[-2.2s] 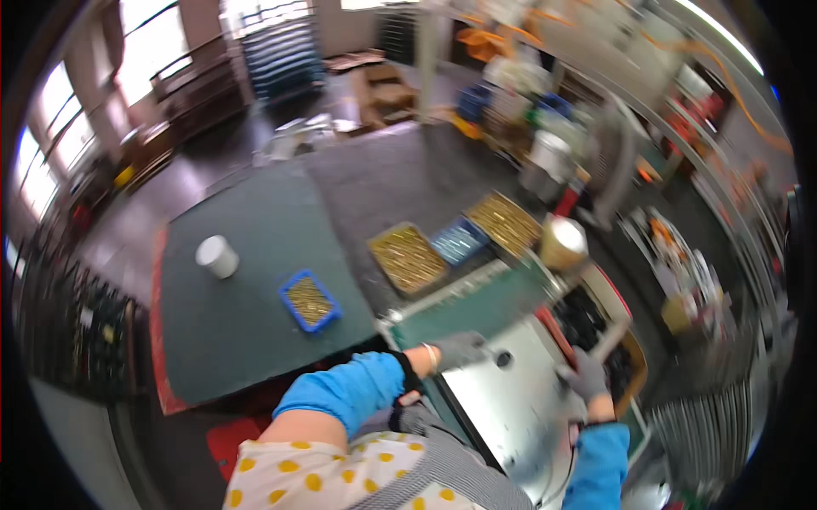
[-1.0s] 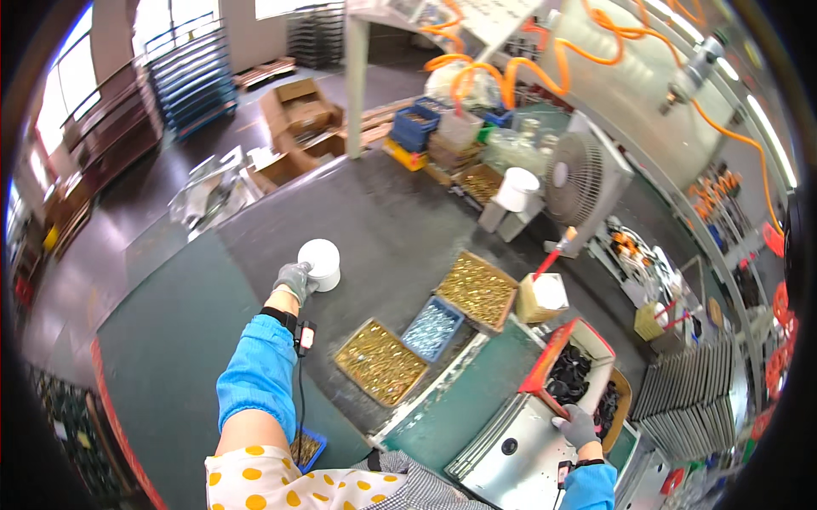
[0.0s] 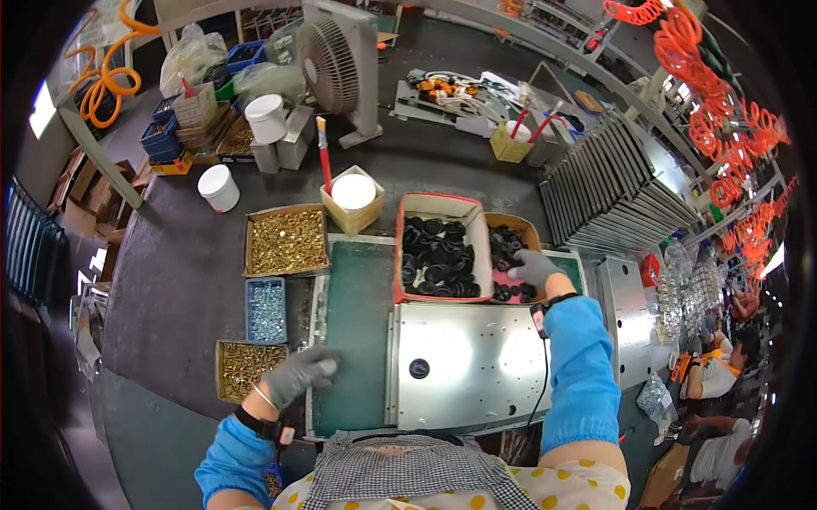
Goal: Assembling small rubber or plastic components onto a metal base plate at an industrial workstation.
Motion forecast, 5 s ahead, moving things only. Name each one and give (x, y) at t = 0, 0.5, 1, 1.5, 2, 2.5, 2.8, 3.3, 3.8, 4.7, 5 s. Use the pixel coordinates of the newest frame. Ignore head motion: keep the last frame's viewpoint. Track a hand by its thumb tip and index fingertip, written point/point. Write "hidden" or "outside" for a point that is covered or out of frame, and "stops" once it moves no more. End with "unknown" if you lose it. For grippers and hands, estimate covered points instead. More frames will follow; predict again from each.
small black rubber grommet: hidden hidden hidden (525, 337) (547, 338) (540, 334) (513, 403) (506, 408) (506, 407) (489, 395) (514, 410)
small black rubber grommet: hidden hidden hidden (520, 340) (539, 347) stops
left hand: (334, 364)/(338, 354) (391, 391)/(378, 377) (382, 384)/(369, 373) (389, 379)/(375, 369) (386, 378)/(374, 365) (384, 377)/(373, 366) (384, 376)/(372, 364) (383, 376)/(371, 363) (380, 373)/(369, 361) (417, 358)/(397, 340) (385, 369)/(371, 353)
right hand: (509, 277)/(514, 258) (488, 256)/(482, 246) (529, 283)/(523, 275) (522, 363)/(520, 341) (536, 366)/(539, 350) (541, 334)/(539, 326) (516, 401)/(514, 394) (500, 402)/(505, 402) (497, 410)/(500, 397) (478, 391)/(480, 373) (531, 400)/(529, 384)

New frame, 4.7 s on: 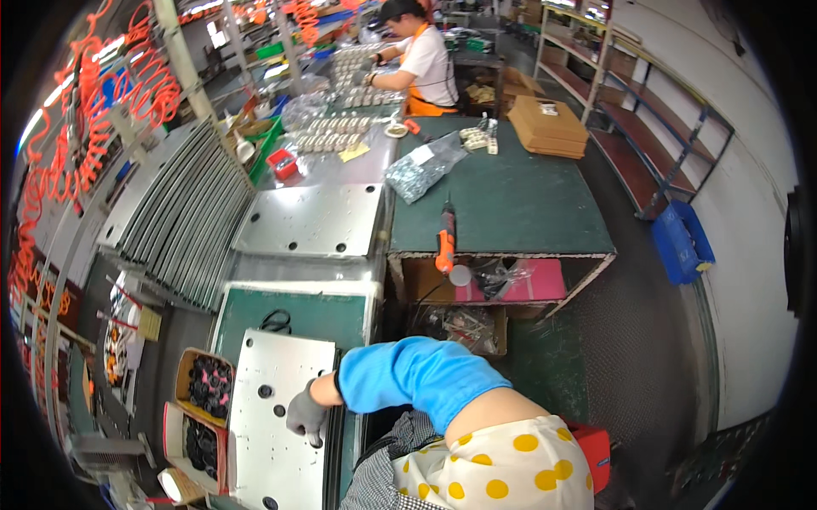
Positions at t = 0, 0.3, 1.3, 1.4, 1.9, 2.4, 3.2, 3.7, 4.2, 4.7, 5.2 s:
small black rubber grommet: hidden hidden hidden hidden hidden hidden (309, 382) (319, 383) (319, 375) (319, 374) (326, 375)
left hand: (275, 493)/(270, 495) outside outside (297, 501)/(299, 503) (287, 503)/(280, 504) (287, 495)/(281, 496) (293, 503)/(291, 505) outside outside outside outside
right hand: (317, 446)/(306, 433) (318, 412)/(309, 402) (310, 364)/(291, 364) (294, 388)/(276, 391) (267, 414)/(252, 414) (272, 385)/(266, 381) (314, 365)/(314, 360) (324, 372)/(328, 368) (328, 372)/(331, 367) (338, 375)/(329, 366) (334, 368)/(327, 362)

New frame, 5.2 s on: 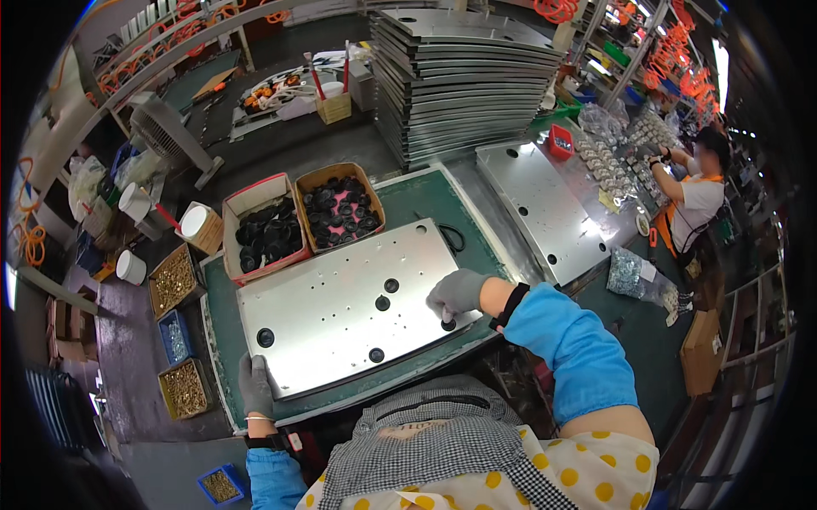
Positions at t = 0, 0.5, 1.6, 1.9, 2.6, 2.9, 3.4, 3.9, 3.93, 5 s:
small black rubber grommet: (391, 286) (393, 279) (420, 232) (423, 231) (422, 233) (423, 232) (422, 233) (421, 236) (421, 235) hidden
left hand: (257, 359)/(256, 352) (255, 361)/(252, 356) (251, 365)/(242, 365) (251, 366)/(244, 366) (252, 367)/(243, 369) (253, 365)/(245, 367) (252, 366)/(244, 366) (252, 365)/(244, 367) (252, 365)/(244, 367) (258, 362)/(255, 356)
right hand: (448, 320)/(449, 311) (395, 288)/(391, 275) (416, 244)/(413, 231) (420, 237)/(420, 230) (419, 231)/(421, 226) (421, 232)/(423, 229) (419, 243)/(417, 232) (423, 240)/(419, 235) (422, 240)/(418, 234) (386, 240)/(385, 221)

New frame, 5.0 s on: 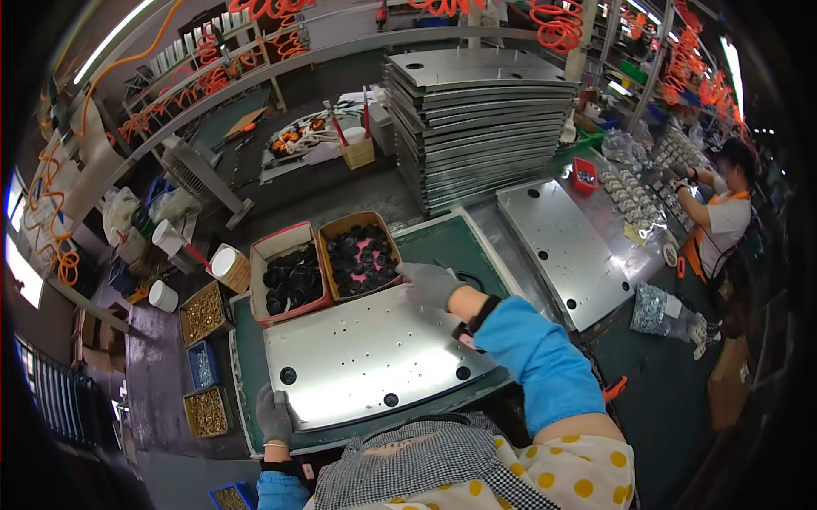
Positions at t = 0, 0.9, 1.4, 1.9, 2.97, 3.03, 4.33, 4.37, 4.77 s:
perforated metal base plate: (377, 354) (499, 262) (581, 251) (573, 247) (556, 235) stops
perforated metal base plate: hidden (381, 349) (381, 349) (381, 349) (381, 349) (381, 349) (339, 348) (334, 339) (382, 354)
small black rubber grommet: (391, 399) (482, 346) (579, 309) (577, 299) hidden hidden hidden hidden hidden
small black rubber grommet: (462, 372) (549, 386) (638, 288) (632, 276) (627, 279) (627, 279) (627, 279) (627, 279) hidden
left hand: (280, 396)/(277, 390) (316, 193)/(325, 185) (396, 302)/(399, 302) (372, 344)/(377, 343) (337, 362)/(343, 359) (336, 362)/(342, 359) (272, 364)/(270, 358) (273, 364)/(273, 361) (305, 375)/(310, 382)
right hand: (404, 289)/(404, 270) (601, 343)/(590, 319) (612, 304)/(611, 295) (612, 292)/(603, 292) (566, 312)/(573, 282) (566, 311)/(574, 281) (473, 313)/(455, 299) (473, 302)/(455, 284) (429, 292)/(422, 282)

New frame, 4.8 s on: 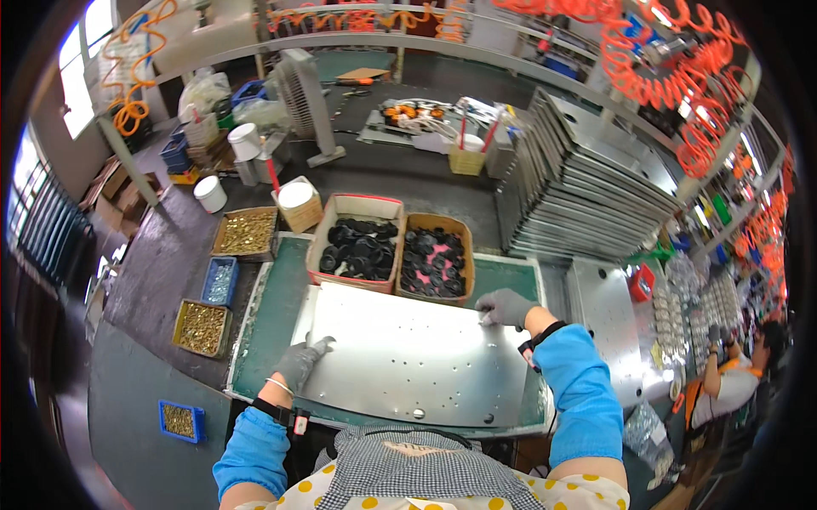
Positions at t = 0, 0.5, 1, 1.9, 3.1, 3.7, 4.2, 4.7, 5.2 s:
left hand: (326, 342)/(323, 350) (328, 353)/(320, 358) (331, 347)/(326, 353) (346, 337)/(337, 330) (328, 346)/(320, 353) (343, 327)/(333, 317) (346, 313)/(339, 313) (339, 326)/(332, 317) (323, 342)/(321, 350)
right hand: (483, 324)/(479, 310) (370, 268)/(371, 268) (341, 338)/(339, 331) (345, 346)/(352, 329) (401, 273)/(408, 264) (446, 259)/(443, 245) (444, 264)/(441, 251) (438, 276)/(435, 255) (440, 348)/(442, 331)

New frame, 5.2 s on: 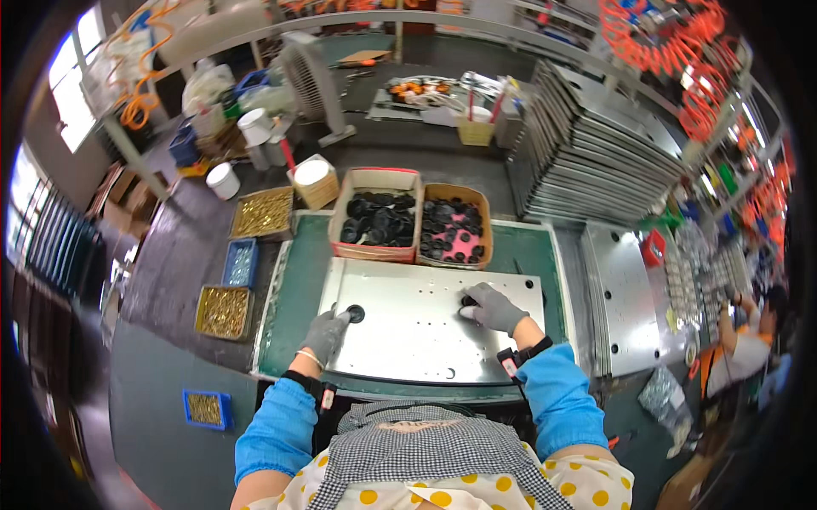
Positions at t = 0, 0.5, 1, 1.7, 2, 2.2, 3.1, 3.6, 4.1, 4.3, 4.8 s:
small black rubber grommet: hidden (498, 328) (498, 328) (498, 328) (498, 328) (498, 328) (490, 340) (447, 374) stops
left hand: (348, 315)/(346, 324) (343, 315)/(336, 317) (340, 316)/(333, 319) (357, 293)/(353, 303) (357, 293)/(353, 303) (357, 294)/(353, 304) (336, 314)/(335, 323) (337, 317)/(332, 320) (338, 316)/(332, 315) (340, 318)/(338, 321) (339, 314)/(341, 319)
right hand: (464, 313)/(465, 297) (513, 295)/(512, 293) (523, 282)/(526, 282) (508, 286)/(513, 277) (512, 284)/(513, 277) (511, 281)/(511, 272) (485, 341)/(487, 339) (452, 376)/(452, 370) (441, 379)/(452, 370) (440, 377)/(450, 366) (453, 374)/(459, 359)

